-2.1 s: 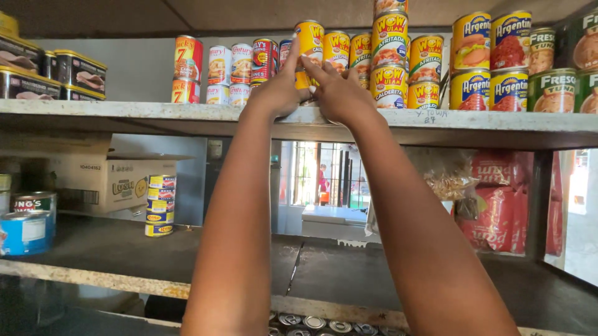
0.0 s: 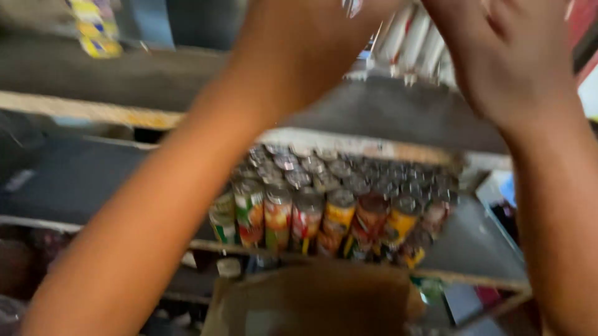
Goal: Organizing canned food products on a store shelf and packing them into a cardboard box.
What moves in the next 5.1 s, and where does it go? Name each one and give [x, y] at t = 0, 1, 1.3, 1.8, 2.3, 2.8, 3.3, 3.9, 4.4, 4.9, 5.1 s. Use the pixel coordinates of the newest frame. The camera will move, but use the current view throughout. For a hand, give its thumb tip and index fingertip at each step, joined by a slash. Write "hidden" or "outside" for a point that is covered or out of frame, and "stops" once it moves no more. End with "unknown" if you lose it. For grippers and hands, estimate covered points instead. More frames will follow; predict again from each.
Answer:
open cardboard box: [313, 303] [313, 303] outside outside outside outside stops
orange can: hidden [444, 221] [444, 221] [444, 221] [444, 221] [444, 221] [449, 222] [461, 230] [490, 228] [489, 255] [418, 286]
yellow pull-tab can: [400, 222] [400, 222] [400, 222] [400, 222] [400, 222] [400, 222] [414, 219] [429, 222] [423, 230] [415, 255] [373, 287]
left hand: [380, 42]/outside outside outside outside outside [418, 231]/[426, 213] [429, 237]/[426, 210] [438, 240]/[431, 228] [447, 263]/[429, 251] [426, 309]/[400, 286] [385, 335]/[370, 298]
right hand: [452, 10]/[444, 0] [424, 239]/[462, 215] [428, 248]/[479, 212] [421, 321]/[451, 283] outside/[423, 300] [468, 217]/[482, 204] [442, 241]/[469, 232] [444, 240]/[475, 241] [477, 244]/[523, 257] [472, 282]/[546, 273] [408, 311]/[432, 238]

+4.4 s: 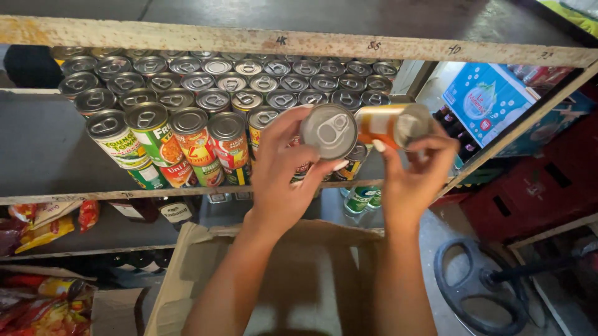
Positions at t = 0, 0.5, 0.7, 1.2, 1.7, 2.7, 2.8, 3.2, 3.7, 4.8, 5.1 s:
orange can: [392, 126] [372, 140] [315, 184] [246, 266] [241, 259] [239, 246] stops
yellow pull-tab can: [327, 135] [291, 149] [258, 193] [219, 274] [218, 264] [214, 247] stops
yellow Menudo can: [262, 126] [262, 126] [262, 126] [262, 126] [262, 126] [269, 125] [271, 125] [285, 135] [295, 212] [272, 252] [272, 247]
dark red sardine can: [302, 135] [302, 135] [302, 135] [302, 135] [302, 135] [302, 135] [303, 129] [317, 143] [323, 204] [290, 252] [293, 247]
left hand: [342, 162]/[319, 149] [283, 197]/[238, 174] [255, 234]/[226, 198] [218, 279]/[220, 258] [220, 268]/[228, 256] [261, 141]/[260, 110] [267, 141]/[261, 110] [279, 146]/[291, 126] [291, 221]/[288, 196] [267, 257]/[274, 234] [263, 255]/[269, 233]
right hand: [378, 143]/[415, 147] [351, 170]/[411, 147] [301, 212]/[315, 134] [254, 278]/[237, 250] [248, 263]/[237, 243] [306, 153]/[310, 122] [304, 156]/[309, 123] [302, 160]/[322, 146] [312, 209]/[318, 174] [297, 247]/[296, 227] [303, 256]/[306, 249]

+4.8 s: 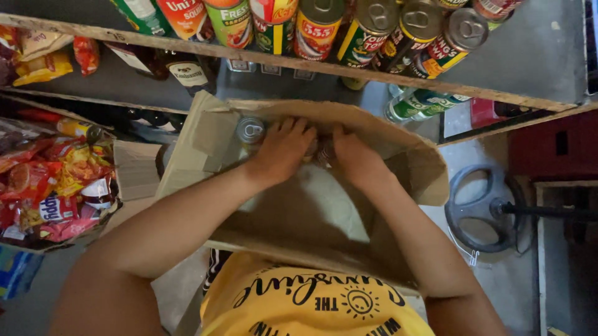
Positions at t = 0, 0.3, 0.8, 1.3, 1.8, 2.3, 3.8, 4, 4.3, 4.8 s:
yellow Menudo can: [306, 149] [307, 145] [300, 144] [294, 143] stops
Lucky 7 can: outside outside outside outside outside outside [355, 146] [340, 158] stops
red and white tuna can: [274, 11] [274, 11] [274, 11] [274, 11] outside [329, 39] [384, 152] [365, 163] stops
left hand: [301, 156]/[315, 133] [297, 153]/[310, 130] [304, 147]/[303, 136] [276, 57]/[275, 14] outside outside [341, 163]/[351, 157] [308, 211]/[313, 176] unknown
right hand: [335, 150]/[340, 127] [339, 161]/[344, 154] [330, 162]/[327, 150] [324, 83]/[317, 50] outside [335, 69]/[383, 36] [366, 165]/[373, 154] [357, 211]/[359, 201] unknown

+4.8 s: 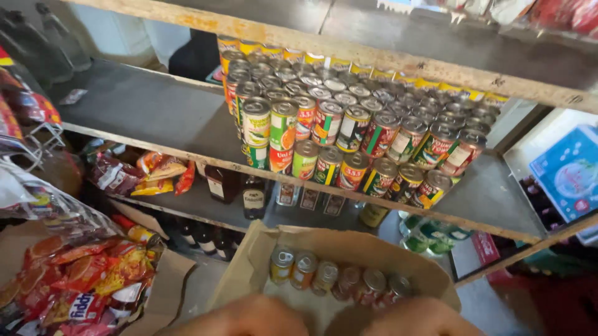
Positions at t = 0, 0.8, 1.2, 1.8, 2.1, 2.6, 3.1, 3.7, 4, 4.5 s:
white and green Young's Town can: [256, 121] [235, 137] [237, 137] [255, 145] [295, 205] [304, 281] [282, 290] [281, 295] stops
green Fresca tuna can: [284, 125] [269, 144] [271, 152] [295, 156] [344, 208] [345, 301] [308, 320] [296, 293] [304, 302] [304, 302]
left hand: outside/[295, 331] [264, 155]/[264, 134] [256, 156]/[253, 128] [265, 154]/[245, 139] [304, 212]/[287, 170] [306, 299]/[306, 260] [278, 295]/[284, 278] [279, 288]/[288, 266] [294, 259]/[300, 247] [405, 173]/[426, 149]
right hand: [367, 333]/[358, 323] [273, 154]/[284, 133] [270, 157]/[285, 142] [298, 165]/[314, 155] [345, 213]/[362, 174] [347, 320]/[348, 279] [318, 329]/[309, 295] [298, 308]/[297, 271] [328, 276]/[321, 247] [482, 179]/[499, 159]

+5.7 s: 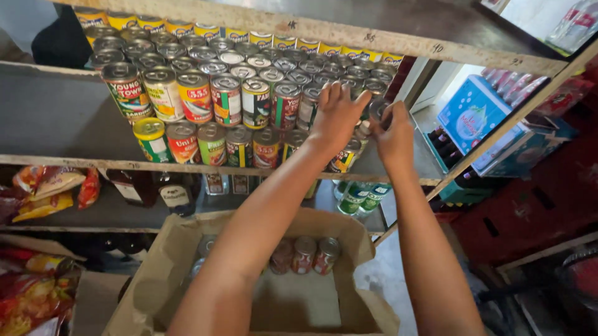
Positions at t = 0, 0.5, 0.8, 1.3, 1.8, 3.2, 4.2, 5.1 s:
green and red Young's Town sardine can: [351, 98] [347, 149] [280, 237] [260, 279] [258, 280] [250, 282] stops
red Young's Town can with white panel: [378, 114] [381, 151] [320, 239] [288, 280] [282, 278] stops
red sardine can with green stripe: [285, 105] [285, 105] hidden hidden hidden [282, 99] [319, 184] [318, 278]
red and green sardine can with white panel: [308, 107] [308, 107] hidden hidden hidden [313, 107] [351, 181] [336, 277]
left hand: [349, 112]/[366, 90] [353, 158]/[340, 126] [289, 246]/[278, 207] [264, 293]/[267, 262] [241, 277]/[255, 258] [282, 112]/[293, 85] [325, 202]/[314, 170] [319, 279]/[320, 250]
right hand: [370, 122]/[388, 119] [371, 162]/[401, 142] [319, 246]/[318, 203] [288, 294]/[287, 259] [290, 300]/[289, 272] [319, 123]/[326, 100] [344, 200]/[355, 158] [338, 290]/[337, 257]

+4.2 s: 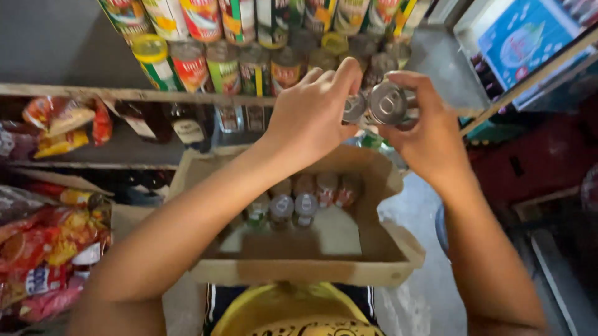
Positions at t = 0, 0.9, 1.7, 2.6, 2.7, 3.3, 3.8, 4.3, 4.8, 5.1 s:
red sardine can with green stripe: [352, 108] [340, 209] [329, 211] [320, 209] stops
red and green sardine can with white panel: [389, 105] [357, 208] [350, 205] [343, 212] stops
red, green and white striped can: [238, 21] hidden hidden outside [229, 0] [242, 23] [236, 141] [215, 225] [215, 242] hidden
black and yellow Family sardine can: [272, 23] hidden hidden [263, 4] [260, 6] [285, 26] [278, 140] [244, 225] [245, 239] [246, 235]
left hand: [358, 128]/[349, 89] [341, 210]/[344, 182] [326, 205]/[332, 195] [234, 31]/outside [237, 33]/outside [245, 46]/outside [255, 154]/[235, 98] [222, 241]/[223, 220] [211, 228]/[218, 216] [228, 243]/[211, 235]
right hand: [379, 127]/[398, 76] [359, 220]/[360, 190] [358, 200]/[350, 185] [281, 41]/[277, 8] [277, 34]/outside [284, 49]/[297, 24] [284, 154]/[292, 98] [250, 239]/[238, 210] [262, 249]/[251, 230] [271, 255]/[272, 251]

